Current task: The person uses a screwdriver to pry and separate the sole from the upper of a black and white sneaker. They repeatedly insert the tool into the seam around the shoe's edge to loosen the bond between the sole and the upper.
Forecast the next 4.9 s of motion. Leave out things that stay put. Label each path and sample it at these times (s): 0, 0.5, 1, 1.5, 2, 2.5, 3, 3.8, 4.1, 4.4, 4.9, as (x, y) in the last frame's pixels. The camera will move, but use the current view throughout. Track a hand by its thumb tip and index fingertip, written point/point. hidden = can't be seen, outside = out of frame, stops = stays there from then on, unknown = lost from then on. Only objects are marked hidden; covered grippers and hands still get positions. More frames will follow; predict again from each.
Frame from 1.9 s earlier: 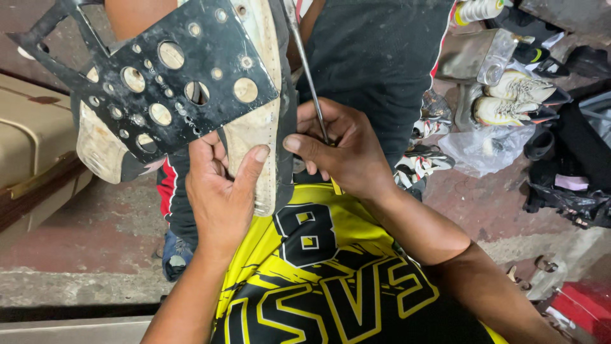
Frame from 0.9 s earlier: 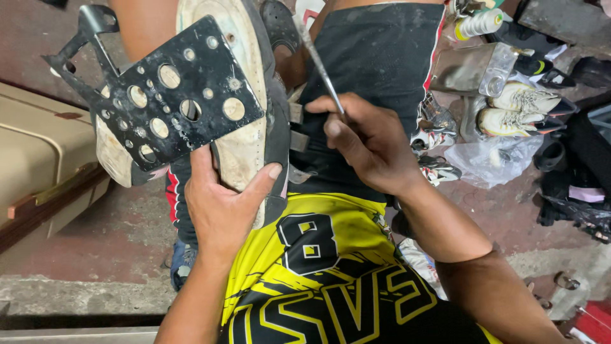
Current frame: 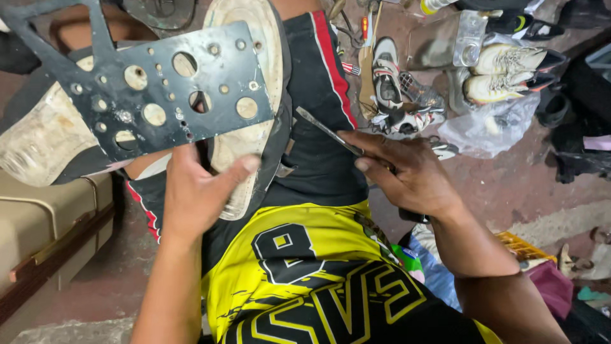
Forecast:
pair of black and white sneakers joined by a perforated metal plate: (172, 96) (173, 98) (179, 101) (174, 105) (173, 119) (169, 118) (170, 118) (169, 119) stops
yellow-handled flathead screwdriver: (355, 151) (344, 159) (345, 160) (341, 154) (337, 155) (330, 155) (337, 152) (331, 150) (329, 152) (333, 145) (334, 156)
left hand: (254, 161)/(224, 116) (250, 139)/(240, 99) (258, 142)/(245, 98) (256, 139)/(246, 98) (255, 145)/(259, 118) (257, 147)/(260, 119) (249, 148)/(241, 107) (242, 144)/(238, 106) (240, 135)/(242, 105) (238, 135)/(235, 100) (241, 135)/(231, 98)
right hand: (358, 166)/(346, 138) (348, 170)/(330, 144) (349, 170)/(330, 143) (349, 166)/(325, 137) (339, 165)/(312, 139) (335, 161)/(306, 135) (347, 166)/(319, 133) (341, 164)/(307, 131) (342, 163)/(303, 134) (345, 162)/(311, 133) (347, 169)/(315, 138)

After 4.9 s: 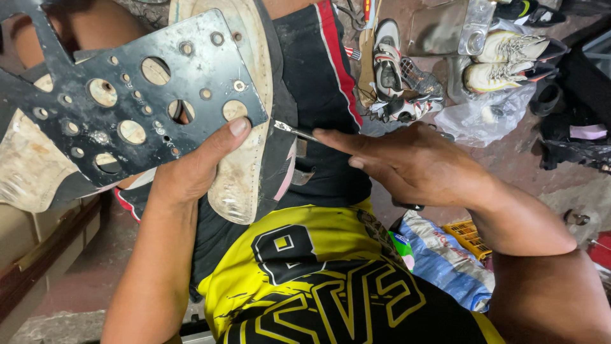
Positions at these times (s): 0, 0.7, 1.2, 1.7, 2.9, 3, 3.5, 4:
yellow-handled flathead screwdriver: (346, 153) (341, 151) (337, 149) (344, 150) (330, 151) stops
left hand: (244, 128)/(231, 83) (242, 127)/(237, 84) (237, 125)/(233, 81) (235, 124)/(243, 86) (234, 125)/(233, 89) (229, 125)/(224, 84) (223, 123)/(225, 83) (233, 128)/(235, 96)
right hand: (359, 168)/(325, 132) (351, 165)/(315, 134) (349, 167)/(311, 132) (353, 168)/(323, 128) (342, 162)/(299, 129) (351, 160)/(305, 128) (347, 160)/(316, 123) (344, 151)/(305, 121)

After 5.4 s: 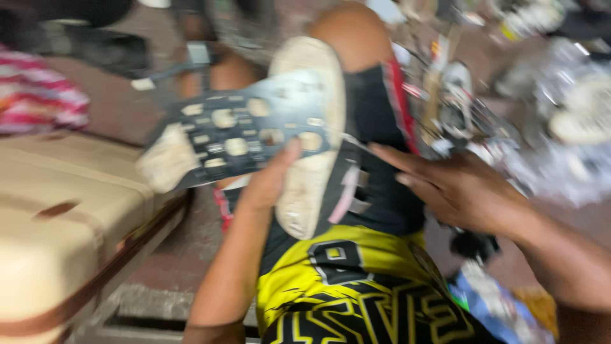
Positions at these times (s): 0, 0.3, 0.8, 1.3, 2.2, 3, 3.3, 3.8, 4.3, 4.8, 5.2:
pair of black and white sneakers joined by a perforated metal plate: (258, 129) (326, 126) (234, 135) (225, 140) (232, 150) (215, 144) (229, 167) (235, 162) (237, 160) (220, 143) (215, 138)
yellow-handled flathead screwdriver: (393, 164) (444, 179) (380, 159) (370, 170) (372, 173) (452, 155) (328, 109) (344, 127) (351, 129) (374, 131) (334, 134)
left hand: (299, 140)/(318, 127) (359, 151)/(371, 137) (272, 156)/(293, 137) (264, 161)/(270, 121) (286, 169)/(291, 142) (245, 166)/(242, 128) (263, 178)/(258, 140) (261, 183)/(257, 147) (271, 179)/(273, 139) (259, 149)/(258, 123) (265, 137)/(258, 108)
right hand: (405, 188)/(382, 149) (449, 196)/(430, 158) (395, 174)/(372, 134) (379, 184)/(353, 146) (375, 182)/(348, 146) (426, 171)/(414, 166) (321, 165)/(330, 149) (326, 173)/(336, 154) (324, 169)/(334, 153) (338, 155)/(347, 140) (309, 163)/(324, 167)

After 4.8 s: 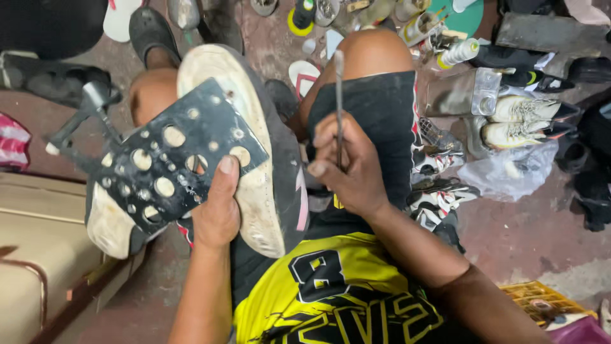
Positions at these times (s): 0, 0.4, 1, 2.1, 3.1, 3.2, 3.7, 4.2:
pair of black and white sneakers joined by a perforated metal plate: (189, 155) (183, 150) (178, 147) (179, 146) (234, 178) (233, 180) (256, 173) (266, 163)
yellow-handled flathead screwdriver: (340, 132) (303, 139) (302, 131) (315, 158) (311, 133) (302, 128) (307, 138) (317, 122)
left hand: (230, 158)/(227, 133) (234, 145)/(227, 119) (236, 138)/(229, 122) (230, 127)/(232, 112) (290, 182)/(283, 158) (294, 205)/(275, 174) outside outside
right hand: (308, 157)/(316, 143) (281, 168)/(297, 172) (276, 175)/(277, 155) (291, 190)/(292, 168) (304, 148)/(287, 123) (282, 158)/(272, 121) (288, 157)/(275, 124) (301, 149)/(291, 113)

